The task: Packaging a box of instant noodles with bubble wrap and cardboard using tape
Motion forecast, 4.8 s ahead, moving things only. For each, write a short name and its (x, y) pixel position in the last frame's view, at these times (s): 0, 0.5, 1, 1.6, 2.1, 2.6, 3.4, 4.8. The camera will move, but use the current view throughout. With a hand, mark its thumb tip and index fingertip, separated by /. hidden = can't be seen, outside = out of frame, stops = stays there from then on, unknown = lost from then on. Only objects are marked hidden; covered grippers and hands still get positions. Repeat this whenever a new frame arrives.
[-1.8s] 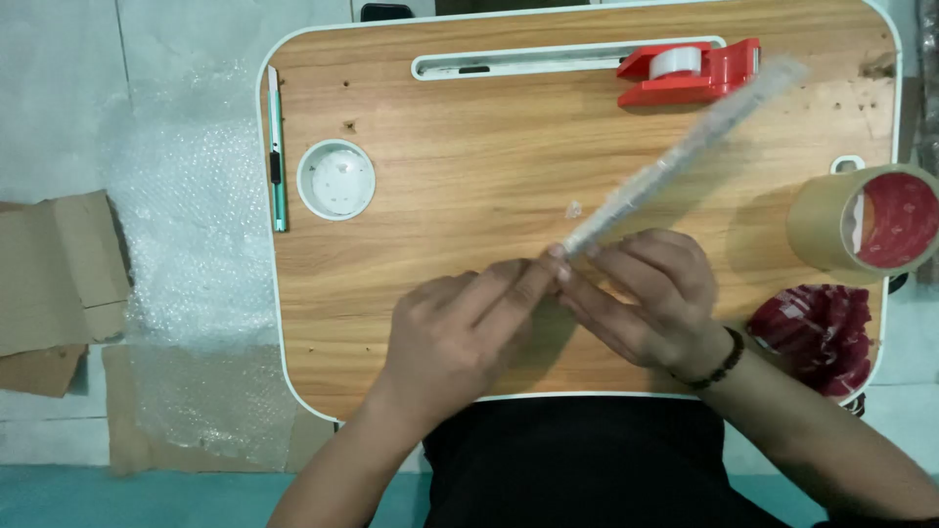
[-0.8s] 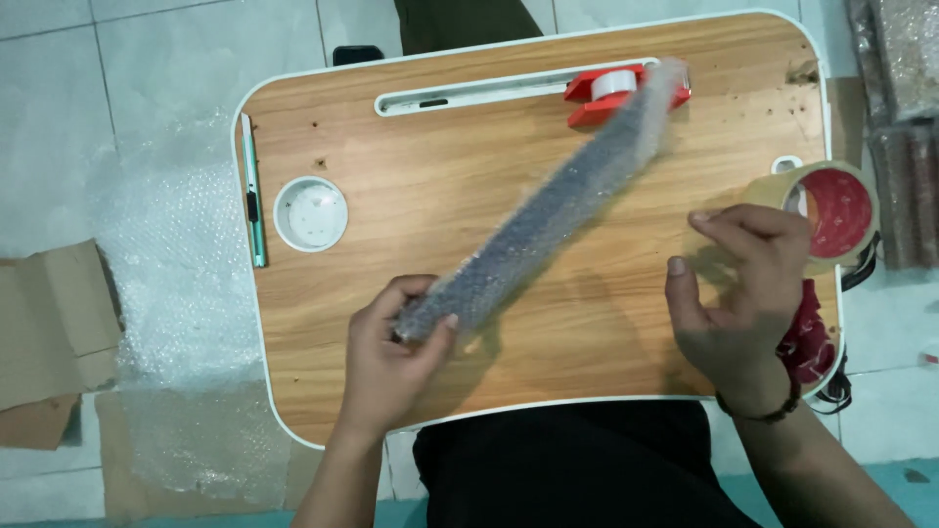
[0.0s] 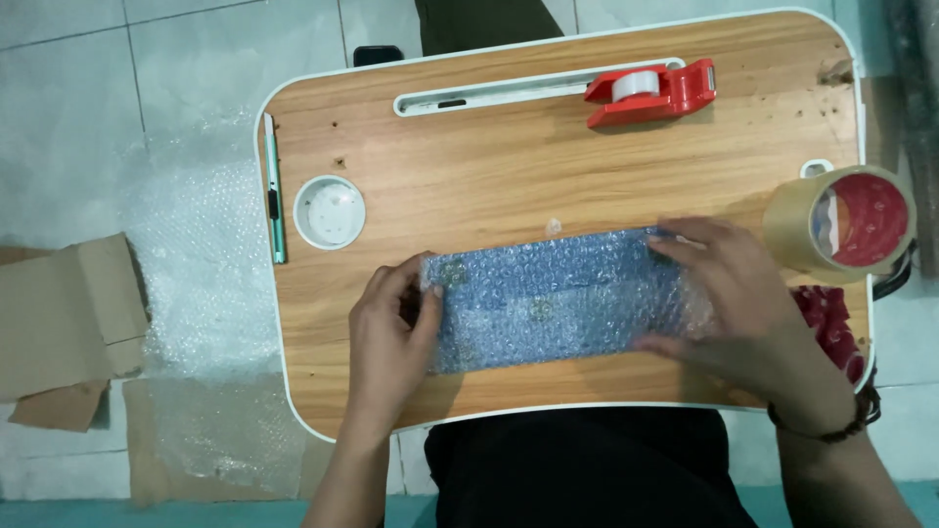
blue box in bubble wrap: (565, 298) (563, 298) (563, 299) (578, 281) (600, 261) stops
large brown cardboard sheet: (223, 440) (223, 440) (223, 440) (223, 440) (223, 440) (223, 440) (209, 447) outside
small clear bubble wrap sheet: (227, 430) (227, 430) (227, 430) (227, 430) (215, 436) (161, 404) (186, 277) (186, 277)
left hand: (433, 287)/(430, 257) (339, 264)/(317, 238) (232, 271)/(196, 257) (267, 354)/(270, 366) (251, 443)/(223, 472) (243, 386)/(194, 392) (324, 413)/(268, 416) outside
right hand: (632, 355)/(650, 241) (628, 358)/(610, 242) (631, 336)/(617, 220) (605, 283)/(602, 225) (595, 321)/(596, 303) (621, 300)/(620, 295) (626, 296)/(628, 289) (616, 310)/(608, 306)

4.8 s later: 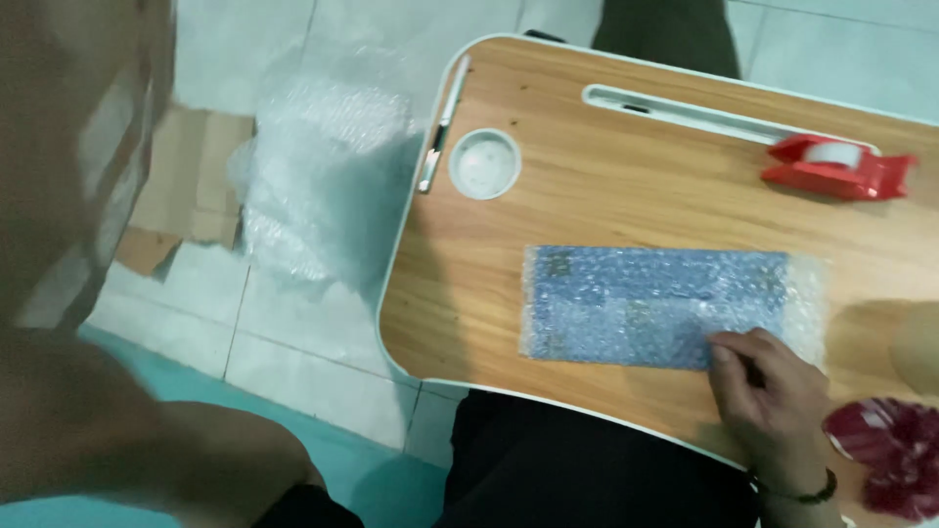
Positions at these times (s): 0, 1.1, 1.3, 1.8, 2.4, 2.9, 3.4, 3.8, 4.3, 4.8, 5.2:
blue box in bubble wrap: (671, 308) (671, 308) (671, 308) (650, 306) (739, 282) (907, 232) (665, 291) (665, 288) (646, 287) (640, 286) (633, 315)
large brown cardboard sheet: (73, 161) (615, 195) (590, 202) (551, 224) (591, 197) (645, 258) (680, 206) stops
red tape dispenser: (836, 169) (787, 167) (863, 171) outside stops
green utility knife: (443, 128) (443, 128) (443, 128) (443, 128) hidden hidden hidden hidden hidden hidden (313, 229)
left hand: (5, 291)/(64, 294) (640, 398)/(602, 386) (613, 404)/(593, 380) (556, 393)/(548, 391) (592, 402)/(571, 373) (708, 457)/(689, 431) (319, 194)/(357, 205) (386, 216)/(373, 184) (363, 235)/(349, 209) (332, 252)/(316, 231) (297, 210)/(284, 207)
right hand: (718, 348)/(710, 343) (784, 182)/(826, 107) (864, 191)/(919, 123) (753, 336)/(762, 255) (757, 363)/(774, 216) (794, 385)/(877, 230) (677, 369)/(709, 249) (671, 361)/(704, 244) (672, 354)/(711, 249) (680, 357)/(724, 255) (693, 385)/(736, 288)

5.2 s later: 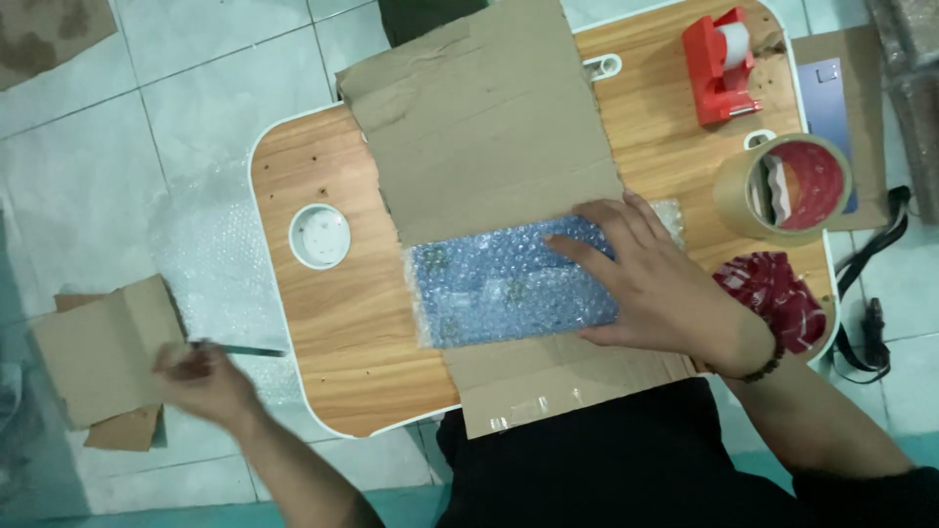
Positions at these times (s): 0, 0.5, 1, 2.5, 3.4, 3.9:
blue box in bubble wrap: (540, 279) (544, 276) (588, 241) (552, 237) (535, 202) (551, 215)
large brown cardboard sheet: (506, 198) (506, 198) (506, 198) (526, 169) (513, 140) (542, 146)
green utility knife: (235, 349) (334, 268) (346, 250) stops
left hand: (204, 345)/(185, 352) (300, 234)/(248, 166) (387, 278)/(363, 235) (476, 384)/(468, 358) (477, 297)/(428, 232) (472, 289)/(417, 228)
right hand: (576, 333)/(551, 241) (581, 338)/(560, 231) (619, 318)/(612, 204) (643, 243)/(624, 191) (611, 270)/(593, 174) (600, 275)/(607, 178)

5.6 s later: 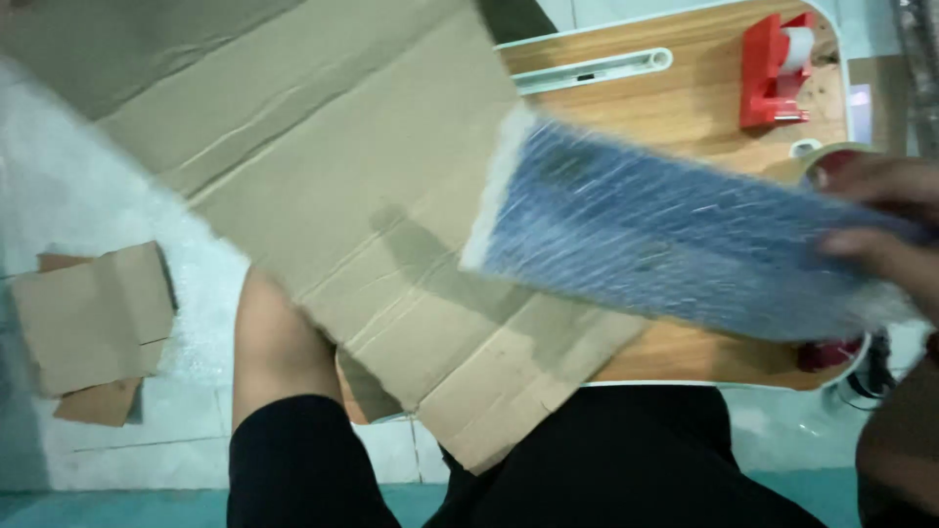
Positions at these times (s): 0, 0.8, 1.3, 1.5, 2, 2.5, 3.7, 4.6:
blue box in bubble wrap: (690, 235) (630, 246) (581, 250) (579, 253) (571, 266) (574, 243) (567, 193) (568, 175)
large brown cardboard sheet: (352, 191) (437, 181) (478, 185) (489, 186) (489, 186) (489, 186) (554, 114) (561, 94)
green utility knife: (378, 229) (378, 229) (378, 229) (378, 229) (329, 252) (336, 258) stops
left hand: (130, 74)/(174, 6) outside unknown
right hand: (794, 243)/(789, 229) (709, 236)/(708, 223) (639, 227)/(642, 193) (631, 223)/(631, 197) (624, 235)/(601, 197) (637, 196)/(621, 166) (677, 206)/(645, 141) (636, 238)/(689, 145)

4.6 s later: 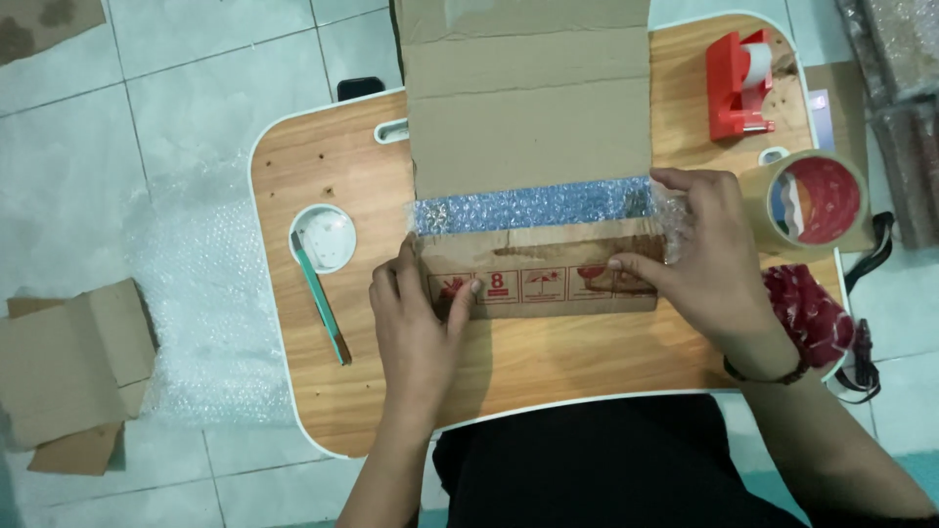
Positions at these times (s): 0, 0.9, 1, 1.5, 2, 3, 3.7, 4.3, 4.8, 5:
blue box in bubble wrap: (543, 207) (547, 211) (549, 209) (549, 204) (551, 202) (544, 223) (550, 225) (545, 222) (561, 221) (565, 223)
large brown cardboard sheet: (528, 139) (540, 145) (545, 147) (554, 144) (551, 148) (544, 160) (532, 163) (541, 165) (555, 166) (555, 167)
left hand: (474, 283)/(409, 240) (479, 283)/(411, 254) (481, 282)/(411, 248) (481, 280)/(415, 247) (481, 274)/(412, 237) (492, 297)/(407, 226) (502, 309)/(483, 210) (493, 304)/(464, 219) (497, 311)/(471, 226) (496, 309)/(472, 220)
right hand: (613, 263)/(656, 173) (665, 239)/(673, 195) (673, 235)/(682, 190) (673, 239)/(684, 188) (686, 233)/(682, 185) (613, 292)/(593, 192) (621, 344)/(619, 222) (620, 291)/(616, 216) (626, 295)/(636, 199) (643, 274)/(638, 200)

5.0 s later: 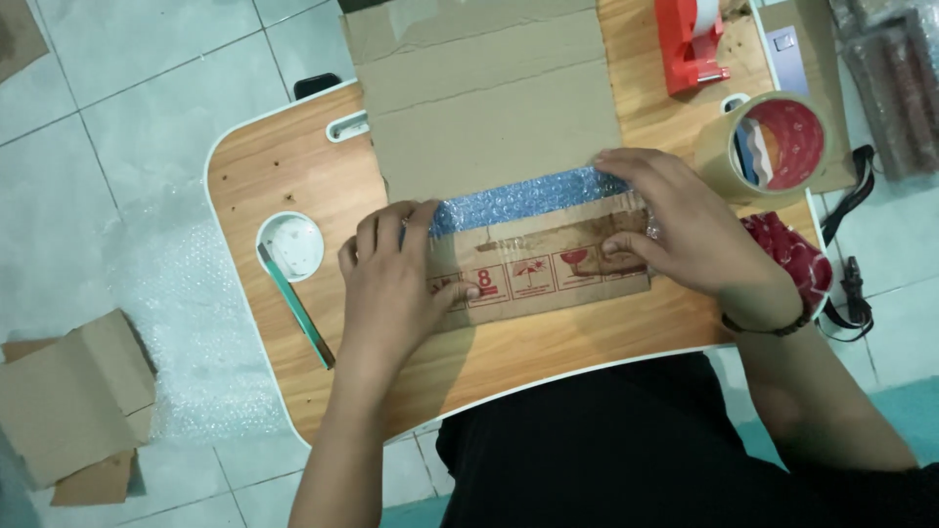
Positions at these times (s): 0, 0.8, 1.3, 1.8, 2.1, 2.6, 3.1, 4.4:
blue box in bubble wrap: (528, 198) (517, 201) (522, 198) (514, 202) stops
left hand: (472, 293)/(433, 207) (524, 324)/(525, 263) (536, 303)/(577, 249) (563, 319)/(577, 254) (558, 315)/(577, 256) (566, 310)/(579, 252) (557, 297)/(578, 248) (532, 270)/(525, 249)
right hand: (613, 240)/(598, 165) (605, 253)/(591, 170) (625, 195)/(609, 156) (608, 218)/(594, 184) (592, 224)/(587, 176) (590, 222)/(585, 175) (589, 222)/(582, 177) (600, 226)/(586, 191)

